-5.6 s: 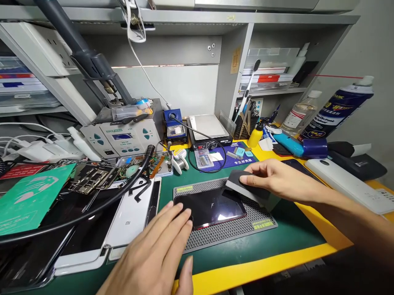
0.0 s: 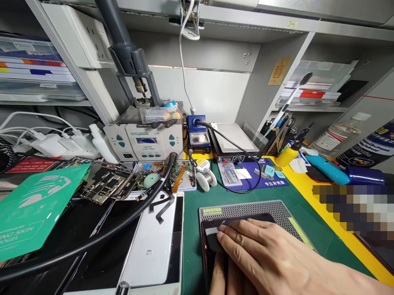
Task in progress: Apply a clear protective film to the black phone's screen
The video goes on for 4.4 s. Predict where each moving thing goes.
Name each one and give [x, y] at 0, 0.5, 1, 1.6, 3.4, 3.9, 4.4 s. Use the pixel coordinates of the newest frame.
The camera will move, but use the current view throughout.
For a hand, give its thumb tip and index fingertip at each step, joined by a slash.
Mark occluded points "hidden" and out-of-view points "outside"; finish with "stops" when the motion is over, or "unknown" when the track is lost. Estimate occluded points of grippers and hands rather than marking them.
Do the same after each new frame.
black squeegee with gray felt edge: [215, 238] [222, 240] [218, 224] [240, 238] [266, 244] [274, 209] [290, 208]
right hand: [246, 258]/[221, 240] [249, 260]/[223, 238] [230, 231]/[218, 225] [274, 269]/[245, 248] [298, 270]/[264, 243] [281, 211]/[263, 204] [293, 208]/[284, 210]

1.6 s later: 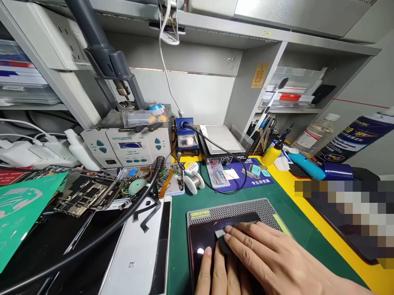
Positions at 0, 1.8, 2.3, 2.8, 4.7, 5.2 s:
black squeegee with gray felt edge: [223, 240] [249, 243] [258, 207] [272, 205] [268, 236] [271, 239]
right hand: [254, 268]/[229, 250] [278, 266]/[248, 242] [265, 209]/[248, 203] [275, 206]/[267, 208] [305, 264]/[273, 244] [304, 260]/[275, 241]

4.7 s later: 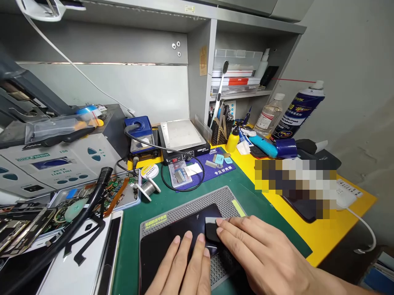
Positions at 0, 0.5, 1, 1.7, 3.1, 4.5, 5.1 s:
black squeegee with gray felt edge: [214, 230] [215, 234] [222, 199] [211, 232] [207, 243] [192, 243] [177, 261]
right hand: [242, 251]/[219, 236] [241, 247]/[219, 234] [224, 202]/[214, 203] [212, 239]/[213, 235] [209, 248]/[210, 246] [185, 251]/[192, 242] [171, 266]/[181, 259]

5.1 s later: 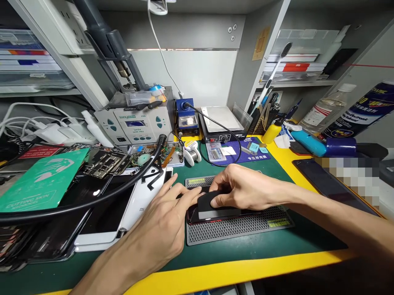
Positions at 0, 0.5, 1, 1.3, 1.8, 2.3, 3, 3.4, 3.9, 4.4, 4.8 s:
black squeegee with gray felt edge: [217, 206] [217, 207] [212, 201] [209, 207] [204, 216] [205, 206] [209, 209] [201, 218] [198, 207] [197, 208] [225, 183]
left hand: [177, 210]/[203, 193] [178, 209]/[203, 195] [171, 211]/[199, 187] [170, 211]/[197, 182] [171, 211]/[198, 184] [171, 211]/[197, 183] [170, 209]/[196, 176] [168, 207]/[193, 174] [166, 204]/[188, 171] [164, 203]/[186, 171] [169, 202]/[188, 175]
right hand: [214, 206]/[218, 207] [215, 208]/[219, 208] [207, 202]/[213, 203] [205, 203]/[212, 207] [204, 213]/[206, 215] [202, 204]/[205, 210] [205, 202]/[211, 207] [197, 208]/[203, 215] [193, 205]/[199, 210] [193, 208]/[197, 212] [220, 184]/[224, 183]

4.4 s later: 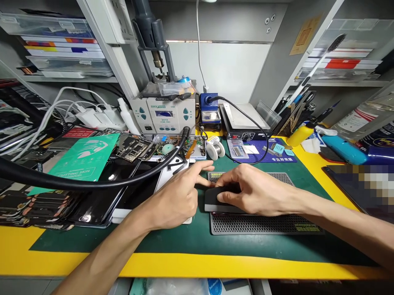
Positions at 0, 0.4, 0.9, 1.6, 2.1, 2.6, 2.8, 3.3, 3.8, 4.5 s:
black squeegee with gray felt edge: [224, 200] [256, 179] [260, 191] [270, 193] [263, 205] [266, 194] [275, 210] [274, 193] [299, 188] [292, 213]
left hand: [191, 192]/[212, 164] [196, 191]/[215, 167] [220, 222]/[240, 208] [213, 224]/[237, 207] [211, 224]/[236, 207] [212, 224]/[236, 206] [213, 223]/[237, 206] [212, 224]/[240, 208] [219, 224]/[244, 209] [240, 227]/[262, 211]
right hand: [221, 199]/[223, 204] [252, 179]/[254, 179] [256, 191]/[258, 192] [262, 195]/[267, 195] [260, 207]/[257, 208] [263, 194]/[262, 195] [272, 210]/[270, 209] [272, 196]/[267, 192] [299, 192]/[285, 187] [297, 215]/[289, 212]

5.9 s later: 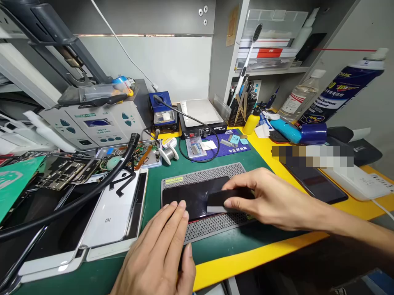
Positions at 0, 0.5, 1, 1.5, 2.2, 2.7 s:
black squeegee with gray felt edge: [228, 201] [233, 195] [221, 202] [225, 199] [203, 209] [193, 210]
left hand: [183, 244]/[190, 216] [176, 248]/[184, 221] [175, 248]/[186, 220] [168, 252]/[179, 223] [156, 250]/[165, 226] [153, 251]/[161, 227]
right hand: [226, 202]/[224, 206] [232, 195]/[234, 197] [217, 202]/[220, 205] [221, 211]/[224, 208] [197, 213]/[202, 209] [187, 215]/[194, 210]

